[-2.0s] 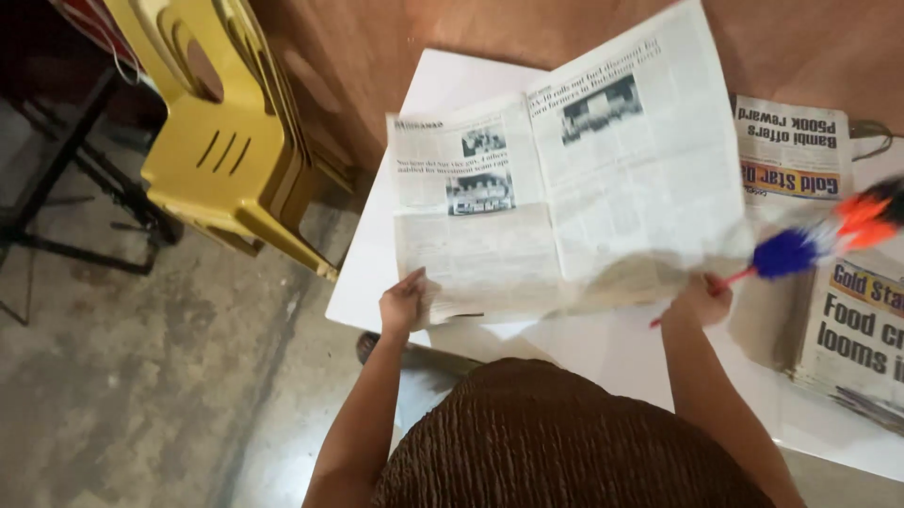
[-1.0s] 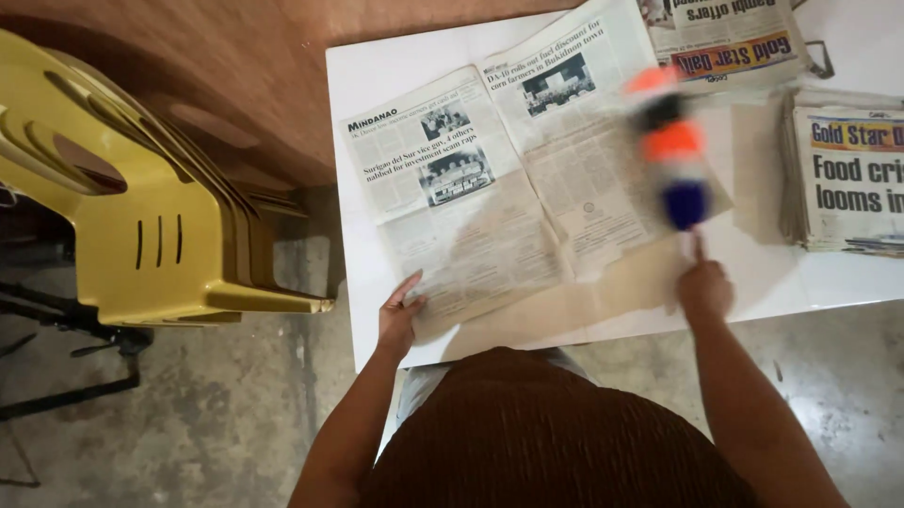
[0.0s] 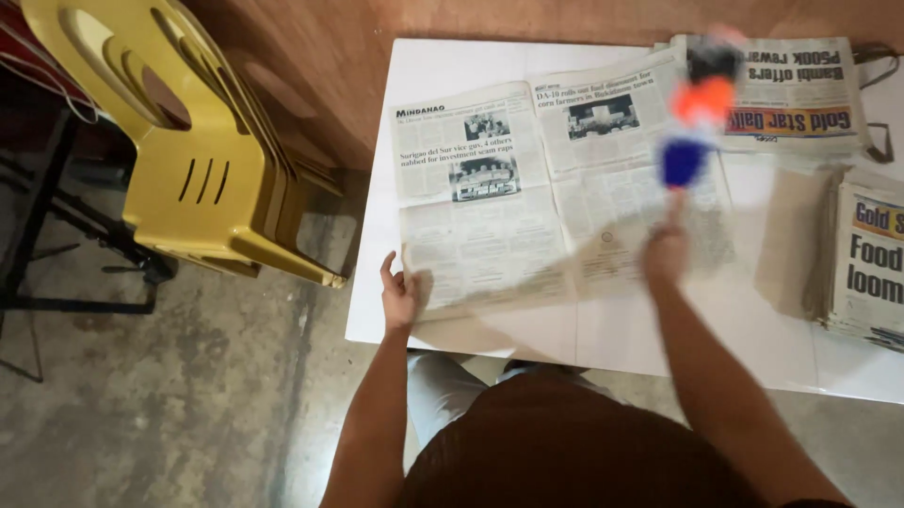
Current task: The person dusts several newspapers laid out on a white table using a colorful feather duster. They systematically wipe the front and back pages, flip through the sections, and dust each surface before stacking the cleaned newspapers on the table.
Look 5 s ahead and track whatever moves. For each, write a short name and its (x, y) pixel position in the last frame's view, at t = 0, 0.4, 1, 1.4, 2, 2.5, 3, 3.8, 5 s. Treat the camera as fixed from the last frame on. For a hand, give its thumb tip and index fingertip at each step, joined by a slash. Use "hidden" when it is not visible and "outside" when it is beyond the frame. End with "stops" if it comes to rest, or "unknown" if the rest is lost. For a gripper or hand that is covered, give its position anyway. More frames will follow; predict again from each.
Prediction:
multicolored feather duster: (694, 133) (475, 190) (469, 249) (718, 193) (706, 204) (483, 239) (724, 160) (579, 127) (837, 154)
newspaper headlined '50% of Oro vehicles': (551, 189) (555, 190) (550, 186) (542, 187) (600, 174) (578, 187) (555, 201) (571, 182) (542, 228)
left hand: (418, 279)/(397, 254) (423, 279)/(400, 257) (407, 273)/(400, 264) (401, 272)/(393, 262) (404, 264)/(399, 254) (479, 337)/(492, 307) (444, 343)/(455, 323) (460, 245)/(424, 245) (426, 287)/(403, 277)
right hand: (659, 243)/(672, 207) (555, 247)/(550, 236) (558, 308)/(558, 309) (710, 302)/(713, 279) (701, 304)/(700, 273) (576, 289)/(559, 274) (672, 264)/(679, 238) (550, 274)/(567, 274) (727, 266)/(739, 265)

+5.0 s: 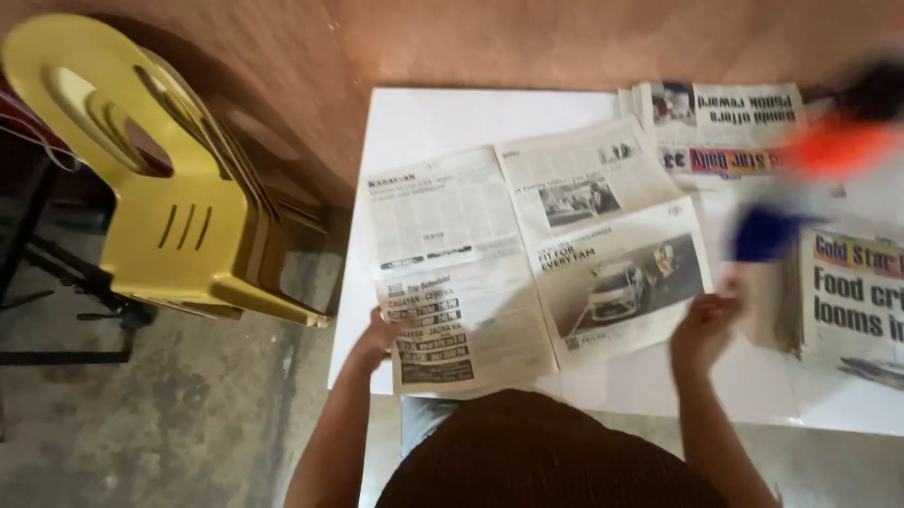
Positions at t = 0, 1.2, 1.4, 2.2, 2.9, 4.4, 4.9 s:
multicolored feather duster: (798, 188) (487, 196) (610, 144) (565, 210) (537, 283) (478, 262) (724, 221)
newspaper headlined '50% of Oro vehicles': (525, 254) (529, 231) (532, 231) (532, 213) (524, 214) (528, 217) (497, 227)
left hand: (411, 315)/(388, 304) (424, 338)/(387, 302) (429, 346)/(416, 309) (401, 308)/(387, 281) (395, 309)/(363, 281) (397, 304)/(390, 295) (361, 276)/(368, 272)
right hand: (701, 293)/(713, 292) (564, 258)/(564, 261) (615, 225)/(613, 200) (613, 314)/(608, 307) (619, 369)/(610, 349) (569, 323)/(557, 311) (705, 321)/(719, 300)

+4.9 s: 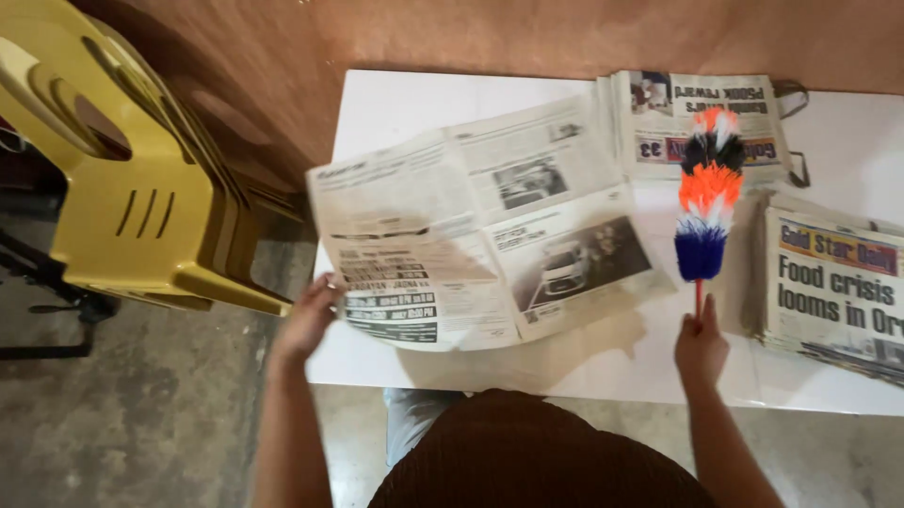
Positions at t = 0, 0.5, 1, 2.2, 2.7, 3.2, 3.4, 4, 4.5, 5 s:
multicolored feather duster: (705, 219) (687, 215) (630, 197) (571, 248) (582, 264) (574, 250) (526, 254) (596, 191) (787, 188) outside
newspaper headlined '50% of Oro vehicles': (482, 230) (504, 216) (507, 235) (498, 237) (491, 230) (491, 235) (501, 245) (489, 263) (534, 255) (713, 174)
left hand: (344, 284)/(351, 280) (547, 232)/(553, 224) (463, 316)/(462, 281) (457, 302)/(459, 275) (459, 296)/(437, 260) (452, 299)/(429, 262) (450, 309)/(432, 269) (444, 295)/(435, 284) (484, 187)/(483, 170) (711, 39)/(682, 63)
right hand: (689, 318)/(703, 297) (653, 319)/(647, 317) (620, 316)/(618, 292) (621, 348)/(619, 347) (633, 363)/(630, 357) (624, 343)/(617, 336) (605, 321)/(596, 308) (582, 302)/(615, 267) (622, 295)/(688, 266) (824, 254)/(787, 257)

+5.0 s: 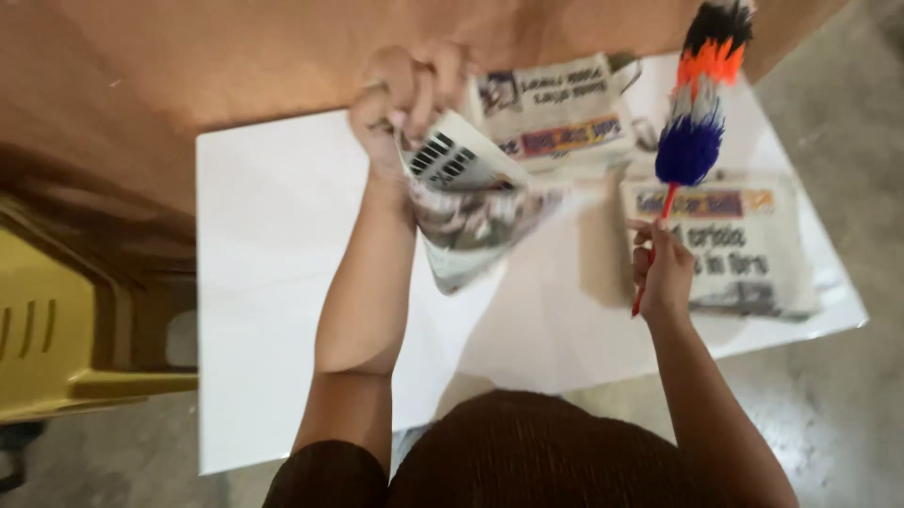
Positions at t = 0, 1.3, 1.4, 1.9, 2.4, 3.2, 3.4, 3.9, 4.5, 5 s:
multicolored feather duster: (698, 107) (705, 158) (680, 164) (701, 146) (575, 157) (429, 183) (437, 194) (475, 252) (405, 266) (422, 240)
newspaper headlined '50% of Oro vehicles': (473, 205) (567, 98) (571, 96) (582, 117) stops
newspaper headlined 'Food crisis looms in Oro': (720, 250) (720, 250) (747, 234) (735, 229) (515, 214) (373, 323) (369, 320) (392, 312) (371, 277) (383, 266)
left hand: (411, 92)/(396, 119) (559, 193)/(562, 162) (561, 185)/(564, 156) (569, 267)/(576, 265) (523, 251)/(491, 232) (385, 350)/(374, 347) (340, 333)/(329, 327) (365, 333)/(350, 308) (363, 323)/(346, 303) (398, 428)/(386, 380)
right hand: (662, 221)/(634, 231) (672, 258)/(700, 242) (648, 268)/(681, 247) (677, 240)/(675, 253) (531, 279)/(536, 272) (386, 320)/(394, 308) (405, 303)/(411, 296) (388, 292)/(376, 290) (471, 361)/(456, 340) (505, 273)/(507, 268)

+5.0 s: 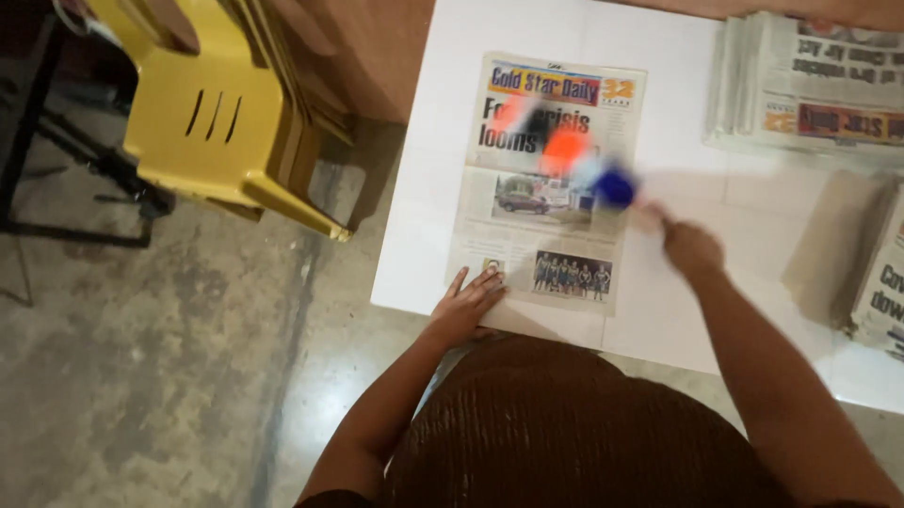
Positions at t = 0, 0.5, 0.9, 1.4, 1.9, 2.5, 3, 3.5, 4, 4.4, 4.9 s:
multicolored feather duster: (585, 167) (481, 261) (641, 110) (674, 210) (520, 213) (596, 164) (701, 187) (604, 206) (645, 143) (559, 162) (694, 224)
newspaper headlined 'Food crisis looms in Oro': (547, 176) (550, 178) (548, 178) (546, 175) (546, 180) (549, 179) (550, 174) (526, 161) (531, 157) stops
left hand: (497, 335)/(508, 287) (500, 335)/(506, 288) (502, 334)/(499, 282) (486, 311)/(491, 286) (453, 271)/(448, 261) (464, 280)/(469, 243) (467, 279)/(470, 242) (473, 274)/(470, 237) (455, 268)/(464, 240) (450, 278)/(458, 270) (464, 291)/(471, 276)
right hand: (663, 234)/(664, 229) (586, 289)/(575, 279) (658, 219)/(651, 218) (693, 321)/(696, 289) (570, 310)/(562, 278) (610, 287)/(600, 283) (666, 282)/(674, 252) (620, 310)/(617, 276) (615, 248)/(634, 259) (601, 264)/(600, 270) (676, 327)/(683, 305)

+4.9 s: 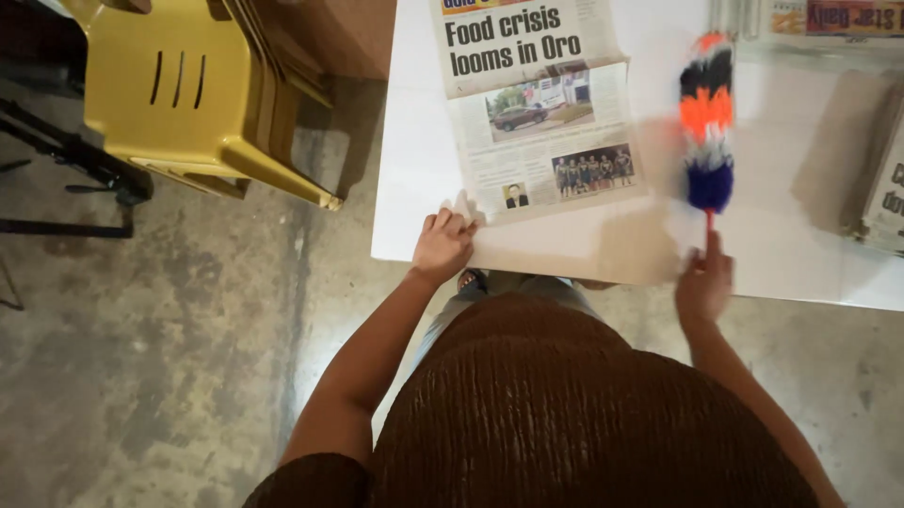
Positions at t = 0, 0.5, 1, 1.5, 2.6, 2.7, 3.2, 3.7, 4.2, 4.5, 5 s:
multicolored feather duster: (709, 145) (584, 87) (531, 100) (659, 132) (772, 102) (772, 94) outside outside (863, 28) (440, 189) (732, 47)
newspaper headlined 'Food crisis looms in Oro': (538, 87) (557, 117) (561, 122) (575, 123) (557, 124) (567, 125) (590, 153) (571, 53) (569, 99) (563, 94) (571, 102)
left hand: (471, 241)/(478, 225) (474, 248)/(481, 221) (474, 247)/(482, 222) (475, 245)/(485, 220) (580, 236)/(573, 224) (602, 227)/(588, 215) (537, 174)/(541, 181) (393, 196)/(382, 198) (416, 226)/(420, 217) (412, 226)/(411, 219) (417, 237)/(416, 215)
right hand: (695, 257)/(701, 232) (643, 188)/(641, 173) (607, 178)/(600, 181) (618, 239)/(662, 230) (715, 218)/(711, 232) (715, 202)/(701, 219) (686, 162)/(717, 154) (803, 117)/(853, 113) (749, 159)/(747, 166) (540, 253)/(525, 235) (701, 172)/(702, 157)

